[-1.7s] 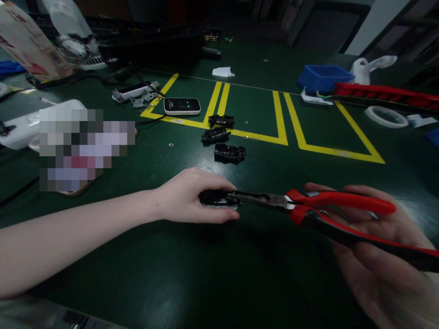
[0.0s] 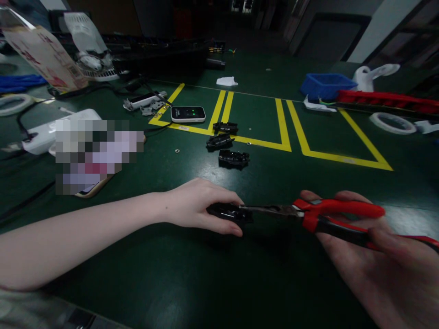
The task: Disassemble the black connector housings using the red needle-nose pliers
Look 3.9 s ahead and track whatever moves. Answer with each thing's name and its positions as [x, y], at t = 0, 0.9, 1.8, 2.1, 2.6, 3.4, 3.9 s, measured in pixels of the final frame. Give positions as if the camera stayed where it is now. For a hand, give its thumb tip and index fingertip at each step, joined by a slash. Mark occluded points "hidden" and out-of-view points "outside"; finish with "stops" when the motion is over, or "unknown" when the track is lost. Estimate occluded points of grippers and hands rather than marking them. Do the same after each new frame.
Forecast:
red needle-nose pliers: [328, 218] hidden [339, 215] [337, 215] [339, 219] [340, 215] [341, 214]
black connector housing: [230, 213] [230, 212] [232, 204] [231, 204] [232, 208] [234, 204] [235, 204]
left hand: [240, 238]/[243, 218] [240, 237]/[249, 212] [246, 226]/[244, 209] [244, 227]/[246, 209] [242, 226]/[257, 209] [248, 222]/[253, 204] [247, 218]/[255, 204]

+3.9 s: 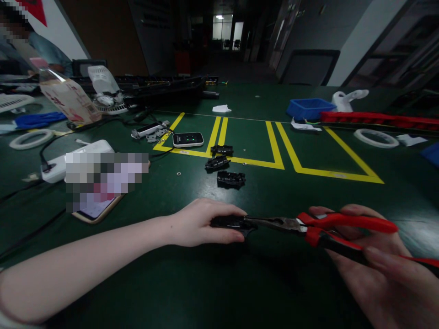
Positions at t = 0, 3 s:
red needle-nose pliers: [329, 231] [319, 238]
black connector housing: [233, 224] [228, 232]
left hand: [244, 238]/[252, 223] [236, 250]/[257, 228]
right hand: [356, 236]/[347, 212] [340, 237]/[329, 214]

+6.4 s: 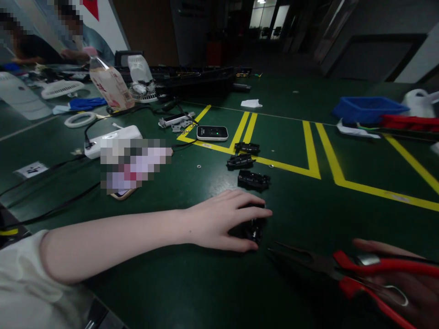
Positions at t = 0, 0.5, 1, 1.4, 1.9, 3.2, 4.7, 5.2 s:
red needle-nose pliers: hidden hidden [329, 268] [323, 256] [297, 232] [297, 253] [288, 251] [287, 251]
black connector housing: [247, 228] [248, 229] [249, 230] [250, 230] [247, 231] [237, 232] [240, 228] [239, 229]
left hand: [257, 249]/[275, 215] [257, 248]/[271, 213] [256, 252]/[277, 211] [257, 256]/[280, 213] [254, 256]/[277, 221] [243, 261]/[255, 235] [254, 253]/[251, 224] [255, 257]/[247, 228]

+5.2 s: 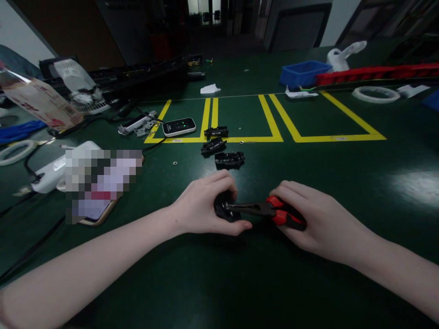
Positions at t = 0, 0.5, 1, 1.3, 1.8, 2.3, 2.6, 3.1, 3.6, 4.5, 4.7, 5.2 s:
red needle-nose pliers: [272, 210] [273, 208] [277, 198] [293, 187] [285, 198] [282, 202] [281, 206] [282, 205] [283, 207] [283, 202] [286, 201] [288, 202]
black connector housing: [227, 207] [228, 204] [231, 198] [234, 195] [231, 206] [231, 205] [231, 207] [232, 210] [233, 208] [234, 205] stops
left hand: [247, 225]/[233, 203] [247, 222]/[234, 202] [251, 218]/[237, 193] [241, 206]/[243, 187] [250, 228]/[241, 202] [251, 227]/[242, 203] [250, 232]/[242, 205] [253, 238]/[239, 213] [251, 231]/[239, 210] [253, 228]/[240, 207] [251, 224]/[239, 204] [253, 223]/[240, 206]
right hand: [277, 219]/[272, 209] [280, 216]/[272, 204] [280, 207]/[273, 192] [290, 193]/[284, 177] [292, 203]/[283, 191] [288, 207]/[279, 196] [289, 211]/[283, 204] [290, 211]/[285, 205] [295, 212]/[289, 205] [293, 209]/[284, 198] [295, 207]/[286, 195] [299, 210]/[290, 200]

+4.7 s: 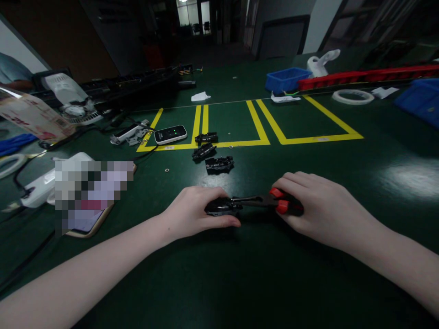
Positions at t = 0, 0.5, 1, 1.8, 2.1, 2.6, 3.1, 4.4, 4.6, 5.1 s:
left hand: [240, 225]/[229, 207] [241, 224]/[230, 208] [240, 225]/[229, 208] [242, 230]/[229, 208] [231, 216]/[230, 206] [239, 221]/[230, 206] [236, 216]/[229, 204] stops

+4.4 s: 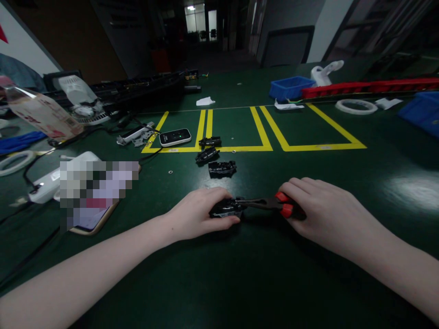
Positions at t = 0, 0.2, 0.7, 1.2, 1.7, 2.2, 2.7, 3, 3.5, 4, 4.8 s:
right hand: [289, 212]/[281, 202] [289, 211]/[282, 203] [284, 213]/[275, 203] [288, 209]/[280, 200] [277, 212]/[283, 198] [274, 216]/[280, 204] [276, 212]/[284, 202] [275, 216]/[281, 204] [277, 211]/[284, 198] stops

